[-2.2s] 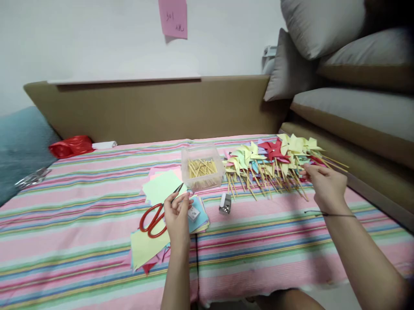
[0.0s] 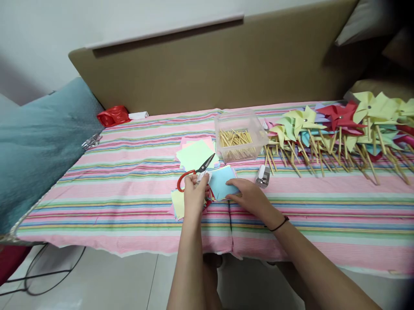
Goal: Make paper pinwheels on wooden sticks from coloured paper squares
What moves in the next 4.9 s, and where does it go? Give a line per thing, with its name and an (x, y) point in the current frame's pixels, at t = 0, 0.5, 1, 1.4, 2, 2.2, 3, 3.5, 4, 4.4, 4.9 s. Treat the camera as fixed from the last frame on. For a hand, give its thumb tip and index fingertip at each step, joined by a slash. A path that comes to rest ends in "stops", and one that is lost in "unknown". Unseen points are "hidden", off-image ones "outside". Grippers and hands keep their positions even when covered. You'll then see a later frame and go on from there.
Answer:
light blue paper square: (223, 183) (225, 180) (254, 159) (268, 159) (240, 168) (237, 164) (249, 170) (259, 175) (268, 179) (272, 181) (279, 181)
small white labelled box: (204, 177) (212, 175) (215, 178) (224, 178) hidden hidden hidden (221, 176) stops
left hand: (207, 173)/(199, 176) (214, 171)/(209, 176) (225, 177)/(212, 175) (231, 185)/(219, 172) (234, 159)/(242, 158) (242, 164)/(238, 159) (263, 170)/(250, 162) (272, 174)/(258, 165) (286, 182)/(272, 168) (289, 175)/(279, 169) (300, 174)/(278, 167)
right hand: (228, 196)/(226, 186) (222, 191)/(227, 192) (264, 161)/(259, 168) (287, 159)/(281, 162) (264, 181)/(259, 183) (274, 171)/(270, 167) (274, 167)/(277, 166) (288, 177)/(284, 176) (284, 177)/(288, 177) (288, 177)/(291, 179) (302, 176)/(307, 175)

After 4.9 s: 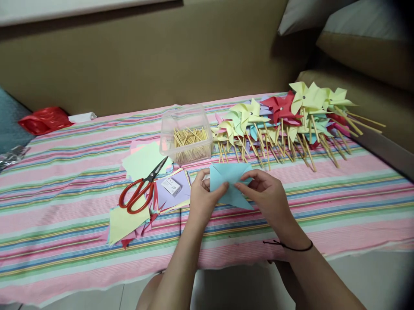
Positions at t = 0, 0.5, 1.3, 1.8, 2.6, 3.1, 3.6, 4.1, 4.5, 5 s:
light blue paper square: (231, 183) (231, 184) (231, 206) (233, 208) (230, 208) (230, 207) (234, 207) (230, 208) (232, 207) (221, 185)
left hand: (233, 182)/(218, 174) (227, 178)/(216, 175) (222, 189)/(224, 190) (233, 199)/(226, 191) (233, 196)/(223, 190) (232, 199)/(222, 191) (229, 194)/(223, 189) (233, 198)/(226, 191) (230, 201)/(223, 189) (215, 182)/(197, 176)
right hand: (236, 183)/(243, 180) (237, 182)/(249, 166) (230, 198)/(236, 175) (231, 196)/(235, 174) (230, 198)/(235, 176) (229, 198)/(235, 177) (233, 196)/(240, 175) (229, 198)/(235, 176) (230, 198)/(237, 176) (255, 171)/(250, 155)

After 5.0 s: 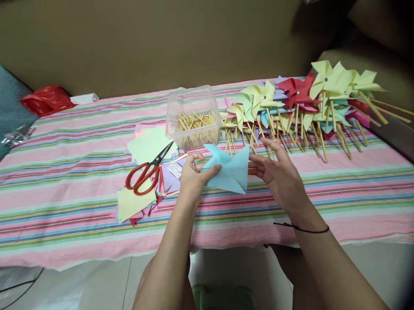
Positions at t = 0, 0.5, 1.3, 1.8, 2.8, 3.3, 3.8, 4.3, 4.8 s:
light blue paper square: (228, 170) (225, 168) (225, 172) (224, 172) (228, 176) (227, 183) (216, 163) (220, 163) (221, 164)
left hand: (223, 166)/(203, 160) (221, 164)/(199, 162) (224, 170)/(202, 164) (225, 170)/(203, 166) (227, 174)/(209, 163) (227, 180)/(209, 166) (212, 161)/(194, 159) (219, 164)/(197, 162) (222, 166)/(201, 164)
right hand: (266, 155)/(261, 140) (244, 173)/(240, 169) (229, 171)/(233, 171) (227, 169)/(244, 158) (229, 170)/(246, 151) (227, 178)/(240, 155) (252, 164)/(252, 142) (228, 174)/(229, 172) (225, 169)/(233, 167)

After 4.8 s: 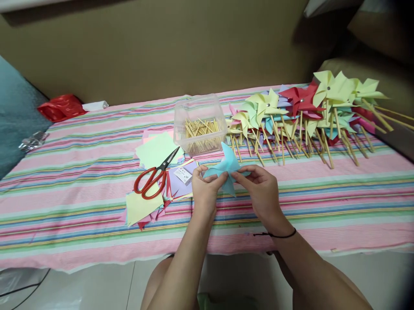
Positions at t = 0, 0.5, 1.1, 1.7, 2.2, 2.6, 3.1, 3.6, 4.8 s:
light blue paper square: (228, 170) (233, 170) (234, 170) (235, 170) (237, 186) (234, 181) (234, 179) (233, 180) (204, 175)
left hand: (229, 171)/(208, 169) (235, 173)/(212, 166) (235, 173)/(211, 167) (235, 172)/(213, 166) (242, 185)/(223, 172) (235, 180)/(216, 169) (235, 178)/(214, 169) (235, 180)/(215, 168) (202, 176)/(182, 171)
right hand: (232, 174)/(240, 172) (236, 172)/(256, 158) (237, 172)/(255, 158) (239, 172)/(254, 157) (237, 187)/(245, 167) (238, 181)/(246, 162) (236, 180)/(248, 155) (236, 181)/(246, 160) (226, 165)/(226, 172)

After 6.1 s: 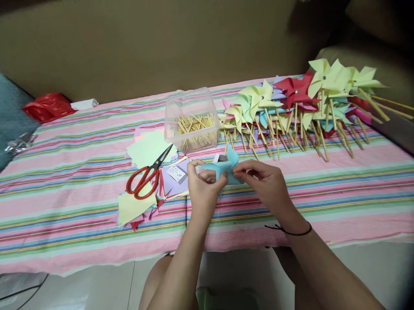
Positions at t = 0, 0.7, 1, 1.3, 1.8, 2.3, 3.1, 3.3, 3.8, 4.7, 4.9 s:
light blue paper square: (226, 168) (223, 165) (222, 165) (222, 165) (229, 169) (231, 171) (234, 173) (229, 169) (229, 174) (196, 173) (190, 176)
left hand: (227, 172)/(204, 166) (226, 172)/(202, 166) (226, 173)/(203, 166) (228, 173)/(203, 165) (229, 176)/(206, 166) (229, 177)/(206, 164) (230, 178)/(207, 165) (229, 175)/(205, 164) (235, 178)/(210, 161) (186, 181)/(192, 183) (184, 184)/(186, 182)
right hand: (235, 173)/(235, 174) (230, 173)/(230, 173) (230, 173)/(229, 173) (230, 175)/(231, 173) (231, 177)/(245, 157) (232, 177)/(244, 153) (231, 177)/(245, 152) (232, 175)/(244, 149) (233, 178)/(243, 150) (234, 161)/(248, 142) (225, 147)/(229, 136)

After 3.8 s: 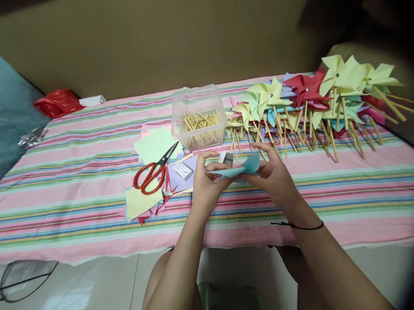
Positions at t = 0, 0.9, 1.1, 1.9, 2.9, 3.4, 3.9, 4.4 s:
light blue paper square: (237, 171) (205, 168) (199, 172) (186, 170) (183, 172) (184, 156) (183, 160) (190, 159)
wooden stick: hidden hidden hidden hidden (208, 115) (237, 207) (234, 241) (236, 221)
left hand: (244, 175)/(218, 157) (195, 176)/(202, 178) (193, 179)/(196, 178) (178, 181)/(184, 181) (183, 168)/(179, 166) (183, 156)/(179, 155) (183, 159)/(181, 156) (190, 158)/(188, 156)
right hand: (242, 175)/(251, 147) (243, 158)/(257, 139) (234, 144)/(238, 133) (201, 134)/(201, 129) (208, 111)/(201, 110) (234, 170)/(231, 175) (221, 211)/(225, 210) (226, 207)/(220, 206)

